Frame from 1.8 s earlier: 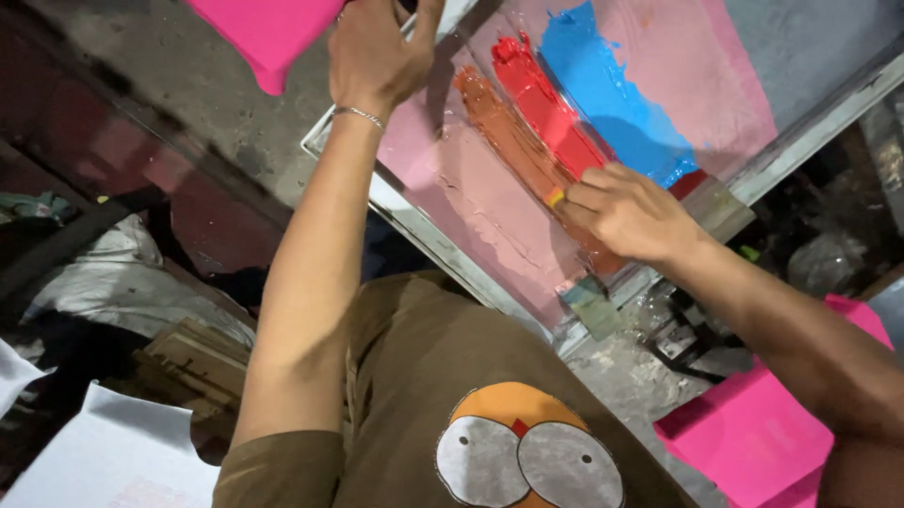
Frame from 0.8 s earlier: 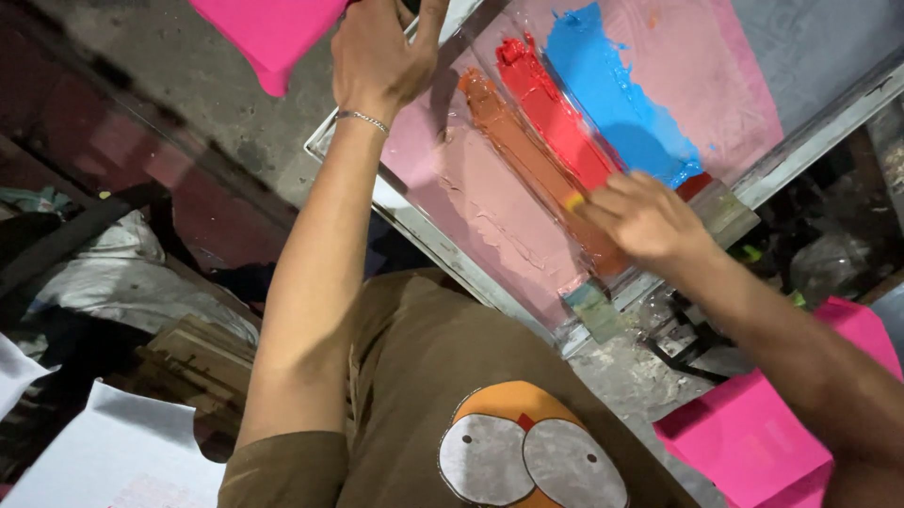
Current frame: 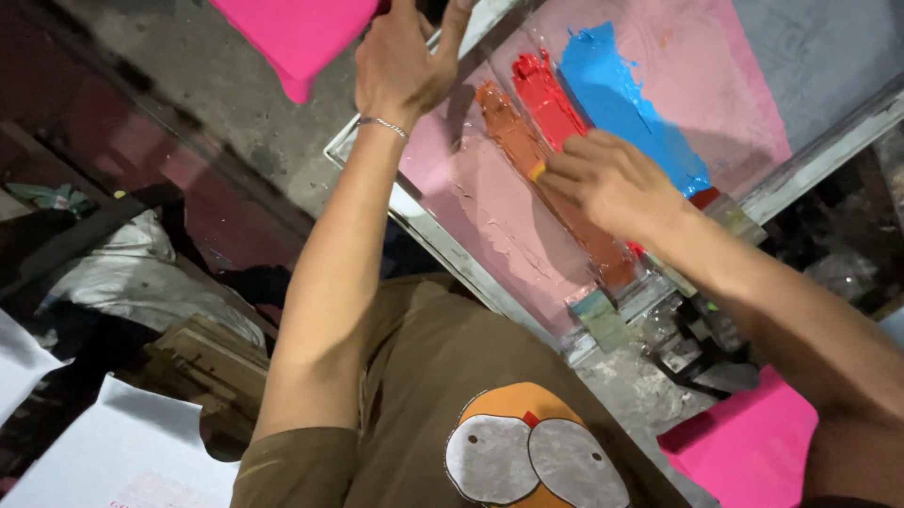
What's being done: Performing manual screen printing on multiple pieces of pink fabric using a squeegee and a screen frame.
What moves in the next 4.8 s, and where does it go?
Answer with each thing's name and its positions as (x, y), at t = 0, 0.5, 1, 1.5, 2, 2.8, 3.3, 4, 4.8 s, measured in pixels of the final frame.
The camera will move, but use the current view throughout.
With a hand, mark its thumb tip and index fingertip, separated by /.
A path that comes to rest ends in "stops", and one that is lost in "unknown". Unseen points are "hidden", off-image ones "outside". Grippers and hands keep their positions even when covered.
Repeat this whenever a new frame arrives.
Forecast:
metal screen printing frame: (657, 87) (661, 91) (666, 94) (676, 114) (682, 98) (678, 80) (670, 91) (670, 96) (680, 98)
small yellow squeegee: (538, 171) (574, 209) (566, 191) (649, 269) (632, 289) stops
narrow pale wooden squeegee: (675, 277) (675, 277) (675, 277) (675, 277) (675, 277) (633, 155) (567, 126) (591, 146) (634, 213)
left hand: (467, 2)/(434, 18) (465, 0)/(435, 25) outside/(430, 32) outside outside outside stops
right hand: (559, 176)/(546, 181) (585, 209)/(571, 205) (590, 200)/(573, 196) (653, 277)/(657, 263) (676, 282)/(713, 296) (623, 161)/(638, 144) (615, 139)/(571, 128) (635, 146)/(589, 152) (680, 229)/(640, 212)

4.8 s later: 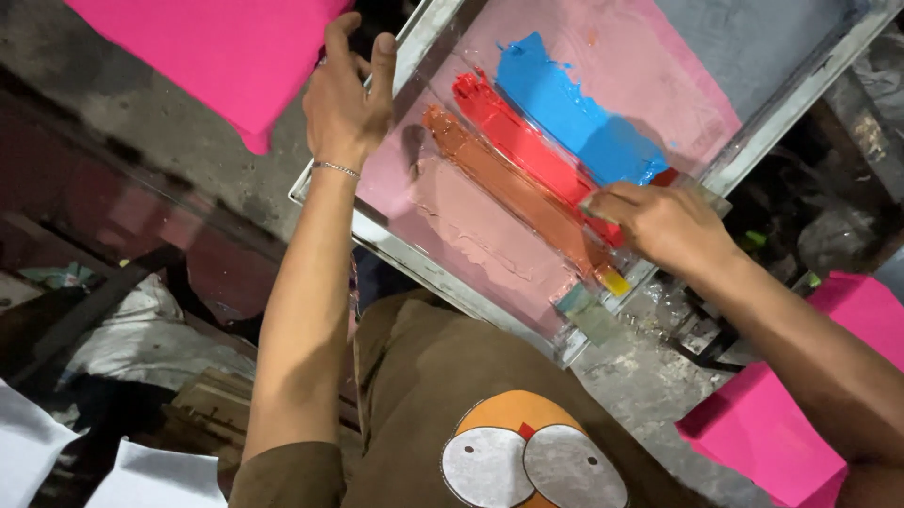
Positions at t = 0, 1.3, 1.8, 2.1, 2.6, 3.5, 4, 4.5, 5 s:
metal screen printing frame: (605, 96) (626, 77) (605, 74) (610, 77) (615, 80) (622, 79) (626, 91) (617, 114) (612, 120)
narrow pale wooden squeegee: (593, 207) (647, 252) stops
wide squeegee with red blade: (695, 193) (700, 181) (537, 73) (563, 105) (635, 173) (559, 92) (620, 150) (671, 171) (691, 193)
left hand: (385, 40)/(358, 19) (378, 29)/(362, 14) (379, 31)/(353, 11) (382, 30)/(354, 14) (382, 34)/(360, 16) (384, 30)/(356, 12) (386, 41)/(360, 22) (397, 69)/(377, 81) (359, 82)/(353, 111)
right hand: (641, 216)/(598, 206) (685, 179)/(704, 189) (561, 67)/(551, 72) (614, 106)/(572, 107) (686, 177)/(633, 170) (593, 84)/(566, 104) (667, 156)/(608, 164) (670, 173)/(665, 151) (702, 179)/(702, 174)

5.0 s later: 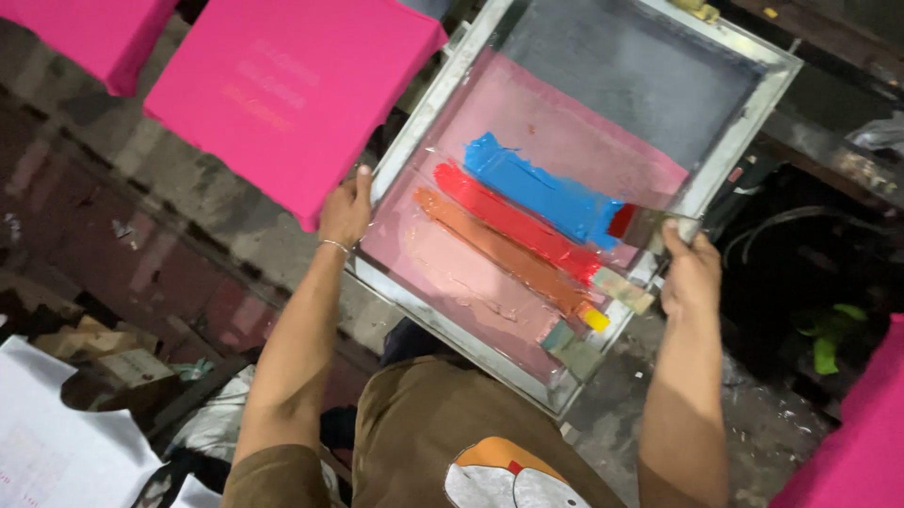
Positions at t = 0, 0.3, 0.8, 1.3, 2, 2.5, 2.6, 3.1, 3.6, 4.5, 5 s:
metal screen printing frame: (559, 176) (562, 171) (554, 168) (551, 162) (553, 160) (539, 153) (537, 149) (549, 152) (547, 151) (557, 156) (560, 162)
wide squeegee with red blade: (650, 227) (660, 224) (653, 219) (651, 212) (641, 195) (492, 148) (486, 148) (520, 180) (583, 211) (537, 185) (605, 206)
left hand: (364, 168)/(371, 194) (365, 169)/(368, 207) (361, 163)/(360, 204) (369, 156)/(376, 184) (383, 156)/(382, 178) stops
right hand: (667, 218)/(672, 216) (679, 218)/(677, 217) (667, 217)/(669, 214) (668, 207)/(672, 209) (651, 195)/(658, 200) (508, 160)/(502, 150) (508, 152)/(501, 147) (544, 179)/(541, 182) (603, 215)/(596, 219) (571, 198)/(555, 193) (617, 219)/(611, 206)

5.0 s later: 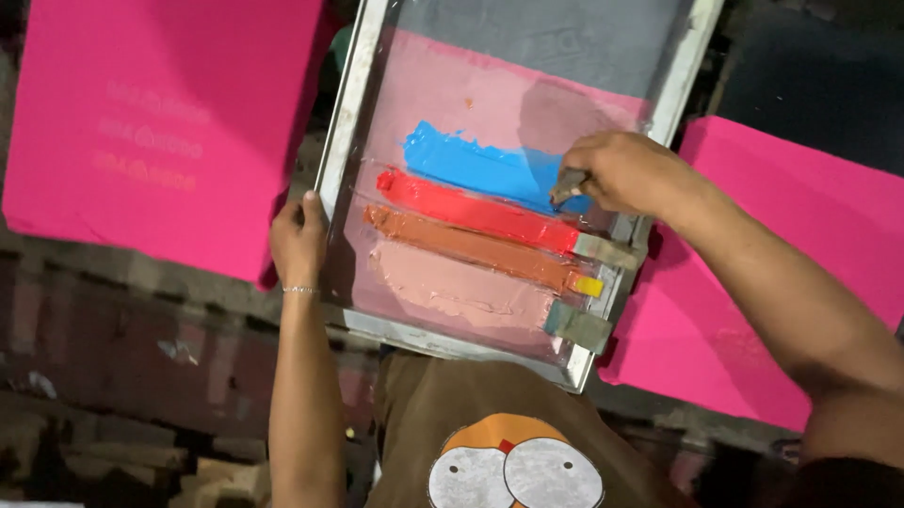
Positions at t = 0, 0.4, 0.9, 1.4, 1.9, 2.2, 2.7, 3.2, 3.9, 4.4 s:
metal screen printing frame: (506, 141) (500, 139) (493, 138) (485, 135) (479, 136) (477, 135) (464, 150) stops
narrow pale wooden squeegee: (607, 251) (607, 251) (601, 250) (585, 238) (589, 245) (565, 234) (416, 197) (438, 213) (461, 217) (451, 213)
wide squeegee with red blade: (569, 186) (623, 193) stops
right hand: (583, 192)/(574, 181) (618, 195)/(652, 181) (606, 249)/(645, 249) (577, 236)/(594, 227) (583, 247)/(597, 250) (564, 239)/(574, 243) (428, 205)/(405, 190) (466, 193)/(443, 213) (472, 207)/(456, 214) (473, 201)/(462, 215)

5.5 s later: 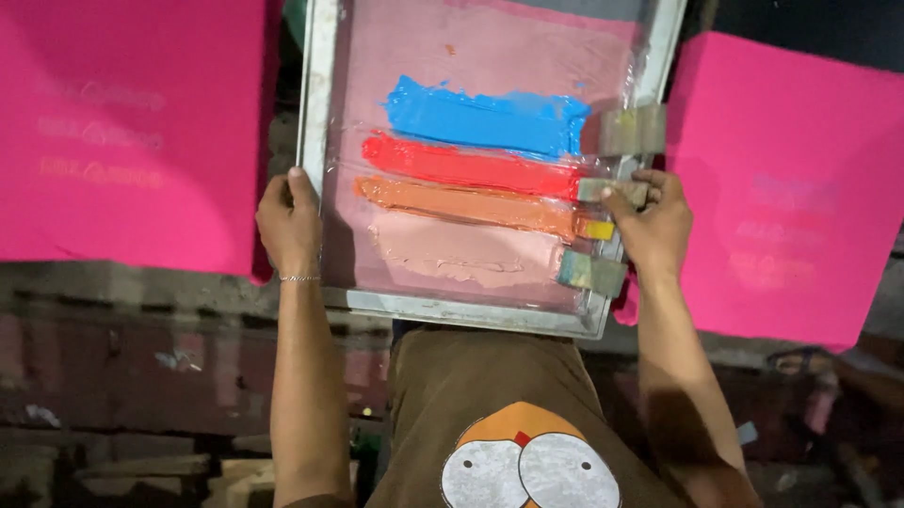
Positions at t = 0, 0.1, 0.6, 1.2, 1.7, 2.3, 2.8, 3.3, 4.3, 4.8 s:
metal screen printing frame: (487, 85) (487, 86) (481, 87) (467, 99) (446, 111) (463, 106) (463, 103) (471, 104) (473, 106) (465, 104)
small yellow squeegee: (596, 229) (596, 229) (594, 230) (540, 207) (395, 206) (500, 217) (415, 209) (509, 215) (487, 219) (425, 209)
right hand: (607, 192)/(639, 175) (611, 193)/(644, 182) (596, 235)/(618, 239) (538, 210)/(546, 206) (389, 189)/(385, 204) (513, 219)/(504, 221) (413, 199)/(412, 202) (519, 218)/(519, 218) (495, 216)/(501, 222) (426, 200)/(424, 204)

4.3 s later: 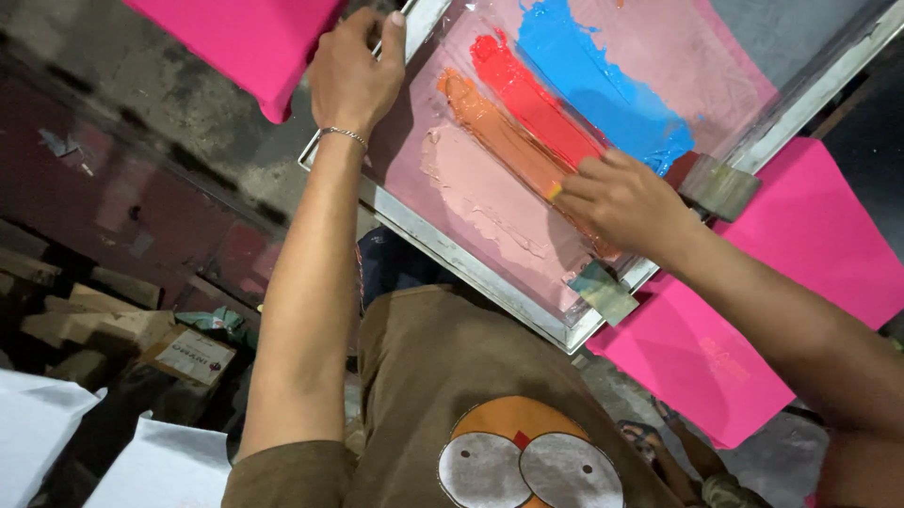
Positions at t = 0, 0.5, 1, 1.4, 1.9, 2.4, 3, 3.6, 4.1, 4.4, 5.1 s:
metal screen printing frame: (629, 68) (626, 61) (633, 66) (640, 70) (624, 65) (622, 67) (611, 53) (598, 60) (609, 62) (609, 60) (633, 60)
small yellow squeegee: (555, 190) (508, 144) (550, 175) (621, 220) (635, 254) (631, 256) (631, 256) hidden hidden hidden hidden
squeegee with green blade: (603, 292) (603, 292) (603, 292) (603, 292) (603, 292) (590, 288) (464, 178) (500, 199) (534, 245) (447, 164) (568, 249)
left hand: (392, 18)/(384, 47) (391, 19)/(381, 45) (394, 14)/(389, 39) (397, 11)/(386, 43) (393, 10)/(390, 38) (396, 14)/(391, 30) (391, 16)/(386, 31) (392, 18)/(382, 39) (391, 18)/(381, 39) (389, 18)/(381, 34) (395, 7)/(388, 21)
right hand: (567, 193)/(569, 202) (518, 135)/(512, 139) (575, 166)/(571, 188) (626, 223)/(620, 214) (631, 262)/(656, 265) (585, 279)/(601, 281) (492, 188)/(470, 171) (541, 203)/(496, 201) (567, 239)/(529, 232) (491, 162)/(463, 160) (588, 256)/(569, 249)

